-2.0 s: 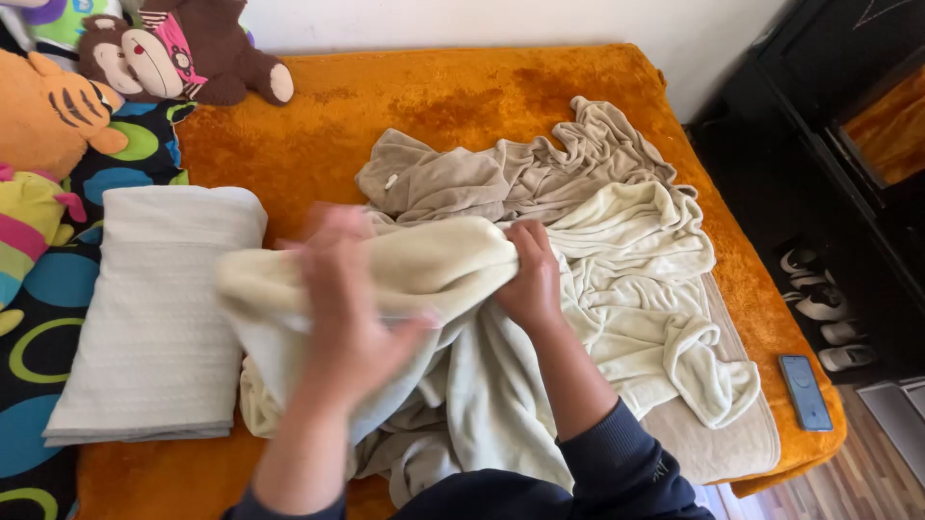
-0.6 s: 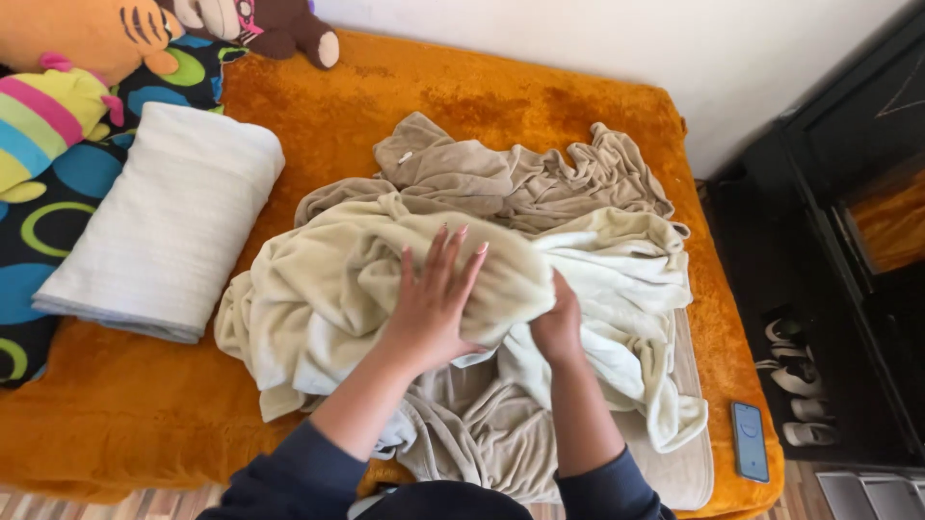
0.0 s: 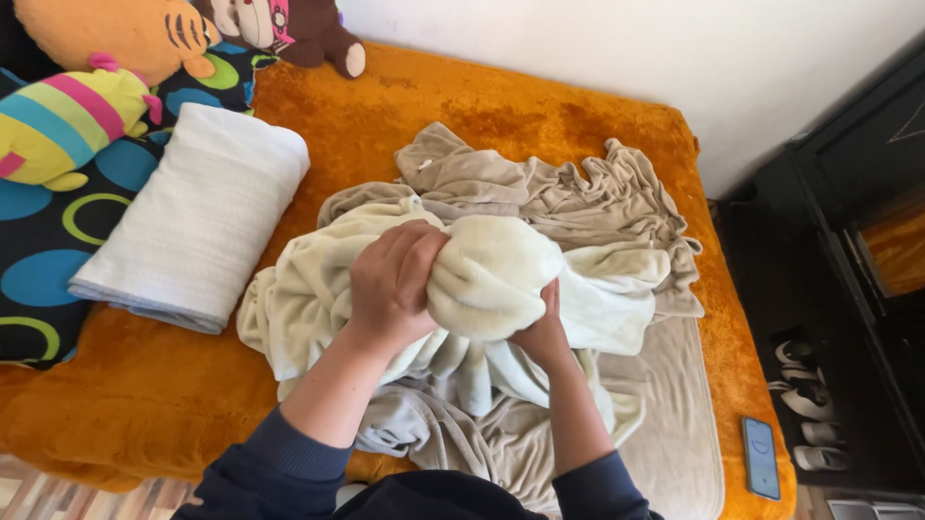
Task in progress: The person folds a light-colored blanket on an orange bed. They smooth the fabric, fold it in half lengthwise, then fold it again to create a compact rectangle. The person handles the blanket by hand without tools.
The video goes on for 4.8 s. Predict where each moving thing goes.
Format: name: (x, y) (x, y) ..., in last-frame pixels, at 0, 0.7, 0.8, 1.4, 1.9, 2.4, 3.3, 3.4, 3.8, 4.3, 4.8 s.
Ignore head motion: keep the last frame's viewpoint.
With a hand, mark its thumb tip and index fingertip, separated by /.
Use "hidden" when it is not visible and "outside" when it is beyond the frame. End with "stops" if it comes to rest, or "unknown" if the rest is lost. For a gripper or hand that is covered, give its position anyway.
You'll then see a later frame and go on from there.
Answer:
cream fleece blanket: (455, 296) (290, 234) (281, 241) (319, 308) (309, 318) (280, 321) (272, 294) stops
taupe fleece blanket: (556, 209) (556, 209) (556, 209) (556, 209) (556, 209) (556, 209) (558, 244) (572, 243) (581, 264) (635, 273) (656, 238)
left hand: (451, 265)/(450, 234) outside (43, 161)/(14, 167) (371, 292)/(397, 259) (389, 285)/(411, 271) (311, 257)/(325, 244) (452, 332)/(449, 252) (518, 328)/(501, 240) (580, 264)/(559, 239) (651, 243)/(625, 240) (632, 258)/(608, 246)
right hand: (484, 336)/(538, 260) (281, 225)/(325, 180) (277, 229)/(318, 187) (434, 314)/(460, 298) (443, 344)/(472, 323) (394, 320)/(425, 291) (621, 247)/(646, 241) (624, 254)/(632, 244) (639, 304)/(656, 292) (596, 387)/(616, 359) (734, 245)/(757, 218)

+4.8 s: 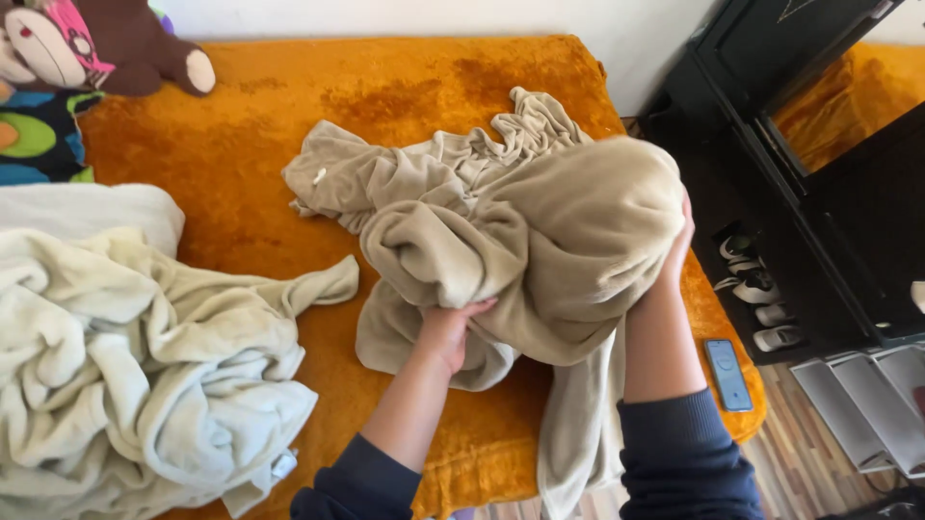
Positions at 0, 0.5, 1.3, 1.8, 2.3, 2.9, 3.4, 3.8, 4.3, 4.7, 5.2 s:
taupe fleece blanket: (506, 253) (479, 232) (475, 244) (473, 206) (459, 205) (474, 196) (471, 173) (469, 101) (457, 127) stops
left hand: (484, 285)/(465, 268) (464, 269)/(428, 241) (408, 291)/(372, 309) (438, 252)/(425, 249) (392, 243)/(380, 238) (388, 185)/(351, 187) (403, 120)/(366, 103) (409, 92)/(378, 60) (426, 90)/(384, 58) (421, 134)/(383, 105) (396, 256)/(353, 229)
right hand: (591, 231)/(608, 195) (540, 200)/(555, 160) (562, 324)/(557, 353) (531, 175)/(536, 170) (560, 224)/(564, 233) (548, 233)/(581, 215) (539, 167)/(561, 144) (530, 126)/(542, 104) (502, 120)/(505, 97) (530, 133)/(529, 111) (530, 208)/(524, 183)

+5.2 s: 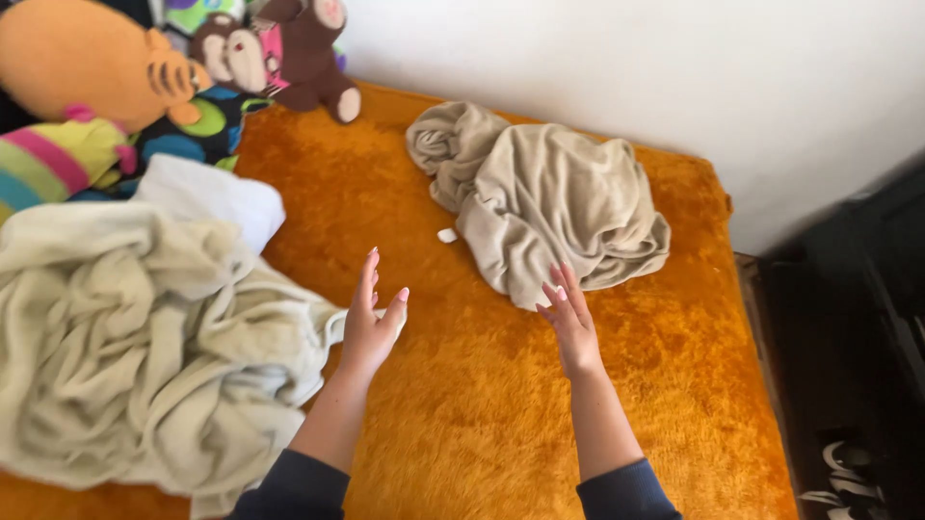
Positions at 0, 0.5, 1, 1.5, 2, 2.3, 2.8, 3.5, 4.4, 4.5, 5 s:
cream fleece blanket: (152, 347) (152, 347) (152, 347) (213, 358) (250, 344) (289, 343) (254, 376) (411, 353) (434, 385) (433, 372) (444, 395)
left hand: (403, 295)/(373, 255) (289, 361)/(247, 323) (248, 402)/(220, 354) (264, 450)/(281, 440) (290, 416)/(284, 363) (349, 387)/(342, 338) (461, 398)/(472, 368) (357, 378)/(342, 347) (383, 399)/(386, 424) (370, 406)/(392, 453) (341, 364)/(287, 358)
right hand: (562, 292)/(566, 265) (437, 349)/(456, 304) (315, 375)/(354, 342) (292, 389)/(327, 383) (466, 322)/(501, 287) (529, 338)/(570, 308) (440, 439)/(466, 354) (743, 385)/(791, 350) (604, 395)/(636, 365) (655, 382)/(693, 364) (695, 415)/(728, 375)

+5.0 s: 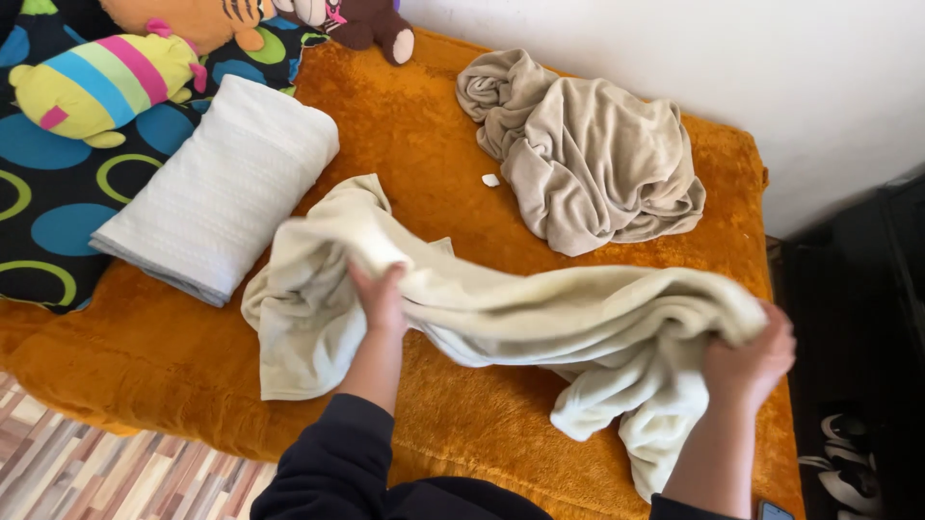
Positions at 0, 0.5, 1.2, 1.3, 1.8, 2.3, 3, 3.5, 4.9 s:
cream fleece blanket: (484, 311) (469, 340) (457, 341) (459, 344) (452, 336) (442, 329) (453, 351) (460, 347) (467, 338)
left hand: (400, 264)/(347, 258) (454, 339)/(446, 322) (297, 355)/(256, 343) (296, 355)/(253, 351) (374, 342)/(373, 316) (338, 302)/(353, 326) (370, 234)/(355, 194) (418, 327)/(437, 283) (417, 344)/(407, 295)
right hand: (722, 340)/(759, 306) (529, 356)/(537, 322) (398, 348)/(402, 327) (391, 348)/(397, 328) (369, 312)/(402, 288) (459, 309)/(466, 274) (478, 334)/(501, 290) (475, 308)/(481, 290) (518, 287)/(525, 273)

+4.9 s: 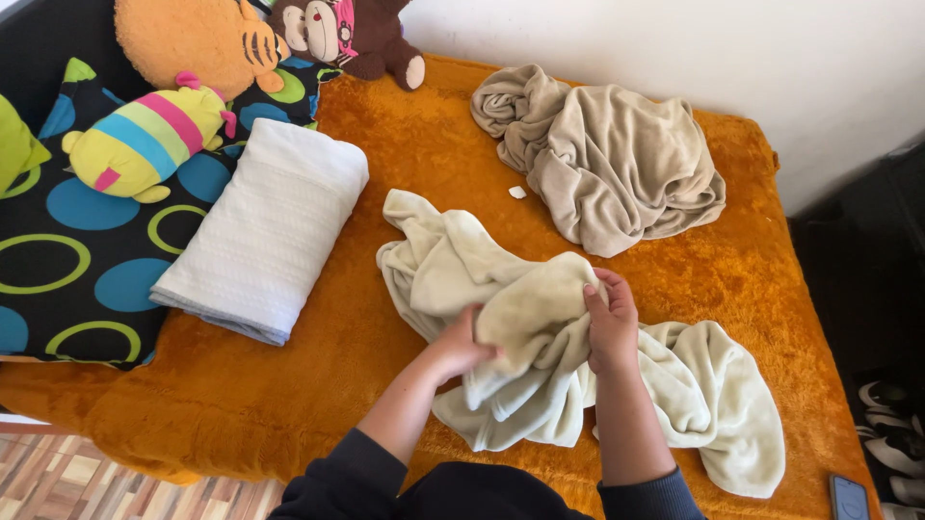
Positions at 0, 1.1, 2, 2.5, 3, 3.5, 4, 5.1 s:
cream fleece blanket: (549, 339) (555, 356) (560, 368) (562, 358) (552, 357) (561, 357) (546, 348) (539, 351)
left hand: (506, 351)/(484, 305) (485, 302)/(477, 293) (556, 337)/(549, 331) (465, 314)/(428, 313) (480, 327)/(487, 308) (517, 324)/(529, 295) (408, 254)/(418, 247) (390, 220)/(361, 185)
right hand: (593, 285)/(597, 272) (599, 349)/(591, 321) (549, 341)/(556, 336) (869, 332)/(868, 343) (668, 314)/(686, 296) (525, 336)/(534, 306) (608, 295)/(616, 290) (662, 287)/(640, 285)

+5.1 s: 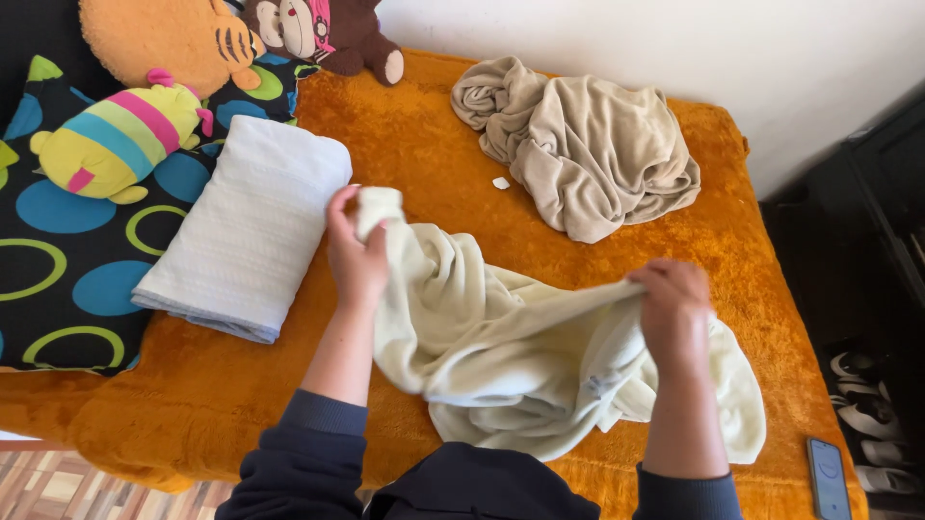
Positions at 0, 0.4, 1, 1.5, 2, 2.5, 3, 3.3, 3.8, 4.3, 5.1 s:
cream fleece blanket: (535, 347) (544, 340) (571, 344) (568, 346) (565, 347) (559, 344) (550, 349) (565, 350) (565, 344) (548, 351) (547, 354)
left hand: (380, 222)/(350, 188) (488, 263)/(488, 227) (492, 257)/(495, 279) (504, 296)/(502, 291) (484, 289)/(500, 264) (439, 277)/(460, 258) (424, 272)/(454, 254) (434, 269)/(463, 256) (457, 289)/(469, 279) (354, 244)/(366, 234) (441, 310)/(431, 274)
right hand: (652, 278)/(630, 277) (554, 282)/(547, 262) (504, 316)/(490, 298) (506, 329)/(522, 303) (485, 342)/(498, 309) (538, 320)/(521, 318) (528, 316)/(532, 311) (492, 319)/(499, 286) (453, 337)/(465, 339) (488, 322)/(493, 330) (495, 301)/(494, 297)

